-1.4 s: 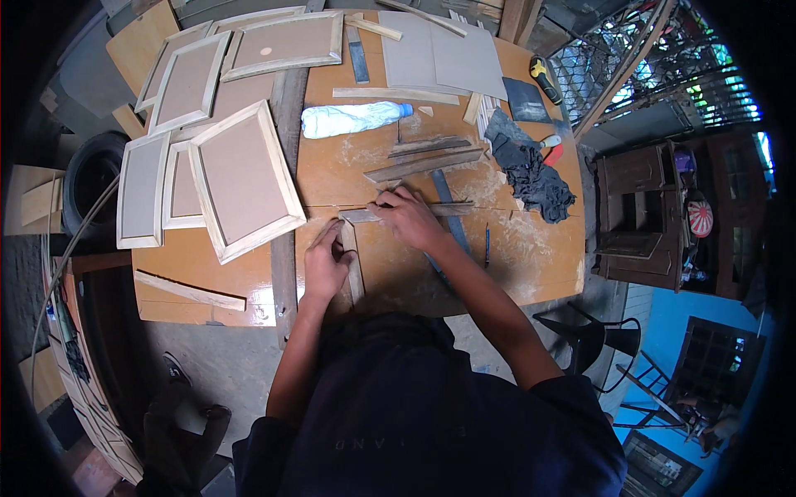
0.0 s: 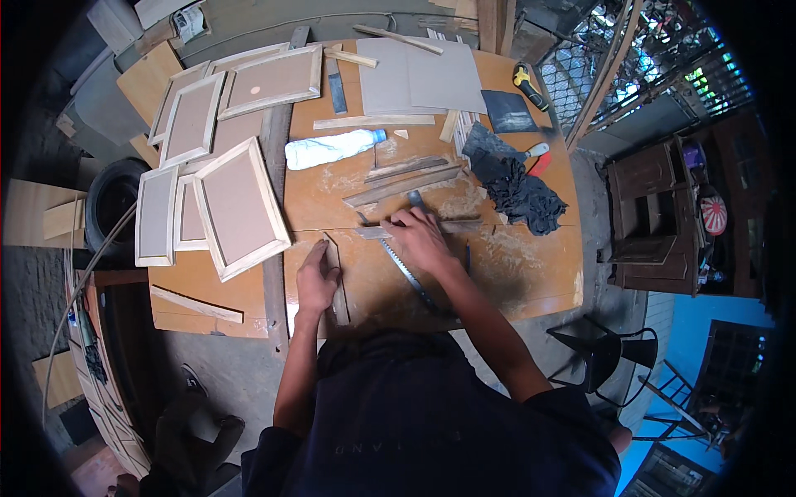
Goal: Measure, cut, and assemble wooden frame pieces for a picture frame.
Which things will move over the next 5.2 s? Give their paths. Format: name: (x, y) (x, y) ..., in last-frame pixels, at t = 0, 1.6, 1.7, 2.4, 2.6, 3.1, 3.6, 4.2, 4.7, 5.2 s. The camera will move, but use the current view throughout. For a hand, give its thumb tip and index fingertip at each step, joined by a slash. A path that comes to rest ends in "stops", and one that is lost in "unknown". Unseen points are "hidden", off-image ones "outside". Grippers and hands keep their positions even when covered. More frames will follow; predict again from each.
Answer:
long dark mitered wood strip: (419, 229) (418, 259) (418, 260) (417, 260) (416, 260) (415, 260) (408, 258) (392, 260) stops
short pale mitered wood strip: (336, 278) (352, 292) (352, 293) (355, 295) (355, 294) (354, 295) (350, 298) (339, 307) stops
blue steel hand saw: (417, 263) (447, 221) stops
left hand: (336, 272)/(324, 243) (359, 295)/(348, 273) (358, 295)/(348, 272) (358, 297)/(349, 271) (357, 297)/(350, 271) (356, 297)/(349, 270) (353, 302)/(343, 276) (343, 309)/(329, 285) (345, 306)/(333, 281) (347, 301)/(335, 277)
right hand: (398, 242)/(384, 225) (393, 262)/(381, 247) stops

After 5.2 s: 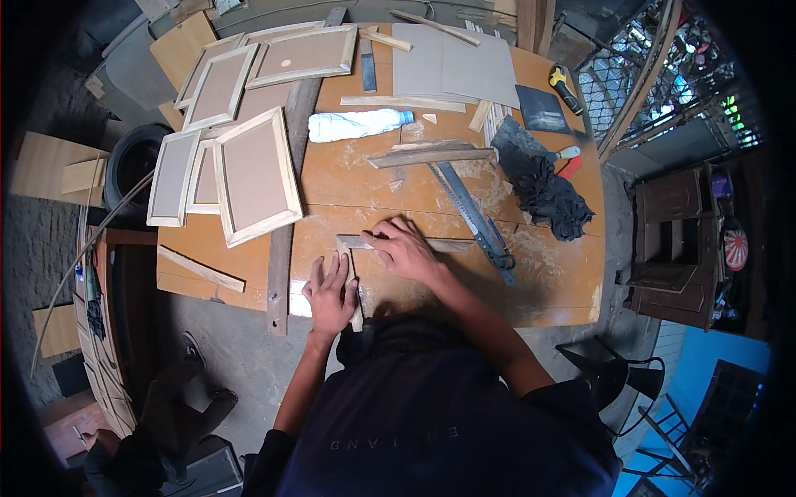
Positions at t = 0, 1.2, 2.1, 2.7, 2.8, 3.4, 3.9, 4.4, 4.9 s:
long dark mitered wood strip: (408, 244) (420, 236) (474, 225) (491, 221) (493, 221) (496, 224) (477, 241) (468, 262) (455, 252)
short pale mitered wood strip: (350, 286) (352, 267) (395, 152) (417, 133) stops
short dark mitered wood strip: (433, 147) (433, 147) (433, 147) (433, 147) (433, 147) (433, 151) (385, 240) (370, 258) (373, 260)
left hand: (355, 283)/(345, 257) (356, 266)/(344, 239) (398, 168)/(411, 147) (421, 151)/(432, 136) (427, 157)/(431, 142) (429, 158)/(431, 145) (386, 238)/(388, 228) (377, 266)/(377, 243) (377, 254)/(376, 235)
right hand: (379, 252)/(365, 237) (394, 237)/(380, 219) (465, 222)/(465, 198) (476, 214)/(476, 192) (475, 213)/(476, 191) (480, 215)/(479, 193) (458, 238)/(453, 213) (446, 260)/(440, 239) (431, 248)/(422, 228)

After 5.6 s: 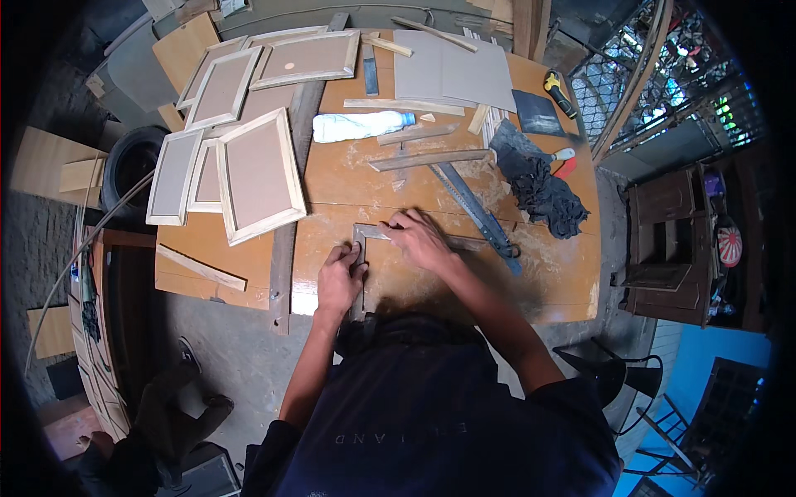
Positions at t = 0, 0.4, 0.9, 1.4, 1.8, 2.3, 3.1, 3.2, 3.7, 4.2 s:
right hand: (398, 242)/(382, 226) (399, 239)/(379, 225) (397, 240)/(378, 225) (398, 238)/(378, 225) (394, 238)/(377, 223) (395, 238)/(378, 223) (396, 238)/(379, 225) (396, 238)/(379, 225) (399, 224)/(390, 199) (435, 172)/(427, 160)

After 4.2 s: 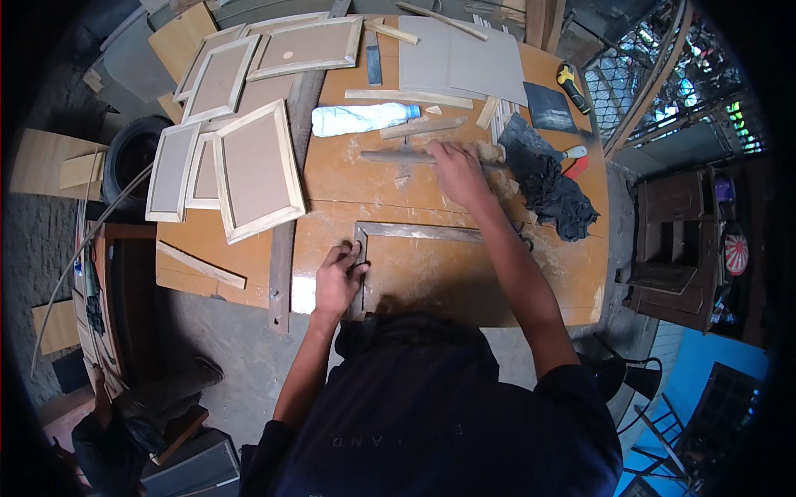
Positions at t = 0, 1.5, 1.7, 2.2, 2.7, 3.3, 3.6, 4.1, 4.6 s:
long dark mitered wood strip: (424, 231) (424, 231) (424, 231) (424, 231) (424, 231) (423, 213) (425, 205) (396, 203) (401, 195)
short dark mitered wood strip: (358, 271) (357, 267) (356, 266) (359, 267) (361, 265) (359, 251) (357, 253) (341, 268) (348, 257)
long brown mitered wood strip: (429, 158) (416, 315) (415, 319) (420, 319) (443, 284) (457, 233) (445, 224) (423, 212) (433, 202)
blue steel hand saw: (488, 207) (488, 207) (488, 207) (488, 207) (488, 207) (488, 207) (488, 207) (491, 201) (502, 193)
left hand: (365, 267)/(359, 245) (365, 262)/(358, 238) (365, 261)/(358, 239) (366, 259)/(358, 238) (370, 256)/(362, 237) (369, 245)/(360, 224) (364, 243)/(354, 222) (346, 257)/(335, 237) (353, 247)/(340, 228)
right hand: (441, 167)/(433, 154) (405, 325)/(400, 307) (403, 328)/(400, 310) (403, 324)/(401, 309) (431, 294)/(429, 277) (443, 240)/(440, 222) (434, 231)/(431, 212) (409, 226)/(400, 208) (420, 216)/(410, 199)

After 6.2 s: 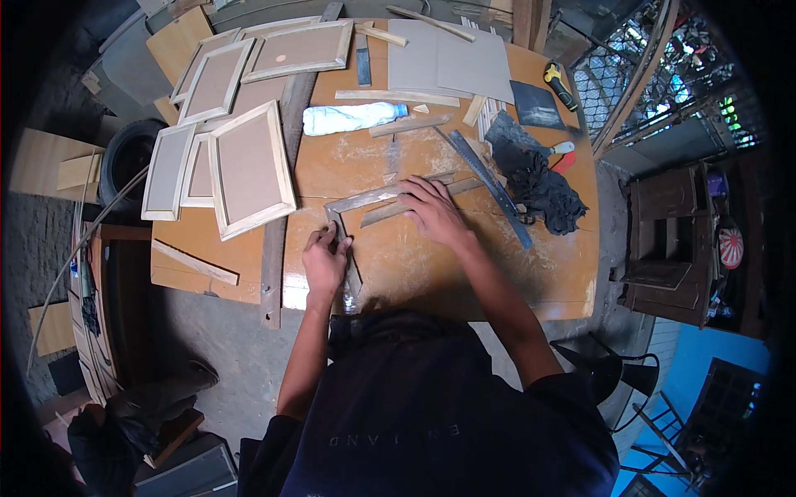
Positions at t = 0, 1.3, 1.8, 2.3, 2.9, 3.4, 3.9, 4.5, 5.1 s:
long brown mitered wood strip: (422, 200) (426, 220) (418, 265) (419, 273) stops

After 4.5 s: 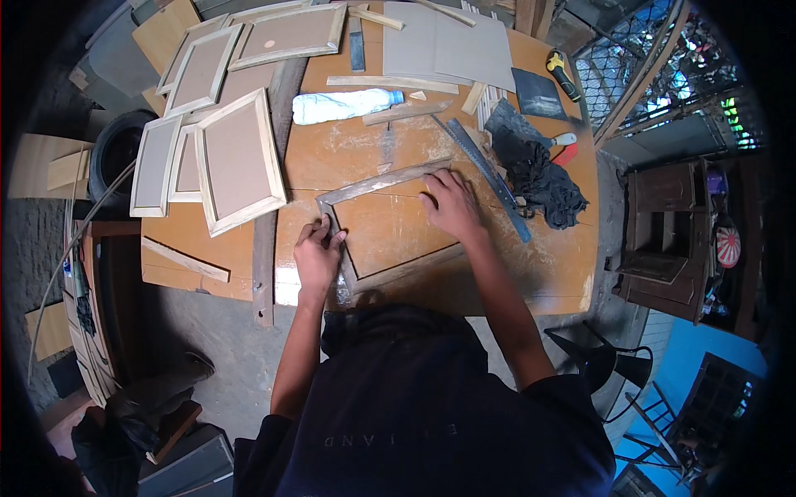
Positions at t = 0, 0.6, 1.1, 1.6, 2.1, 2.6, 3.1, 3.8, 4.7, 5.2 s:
short pale mitered wood strip: (405, 112) (405, 112) (405, 112) (405, 112) (405, 112) (406, 123) (474, 175) (483, 192) (470, 199) (469, 200)
right hand: (424, 198)/(425, 180) (424, 197)/(425, 178) (424, 197)/(425, 179) (425, 199)/(425, 180) (438, 157)/(438, 145) (413, 109)/(421, 104) (483, 154)/(484, 140) (479, 180)/(479, 167) (460, 193)/(469, 181) (467, 187)/(471, 181)

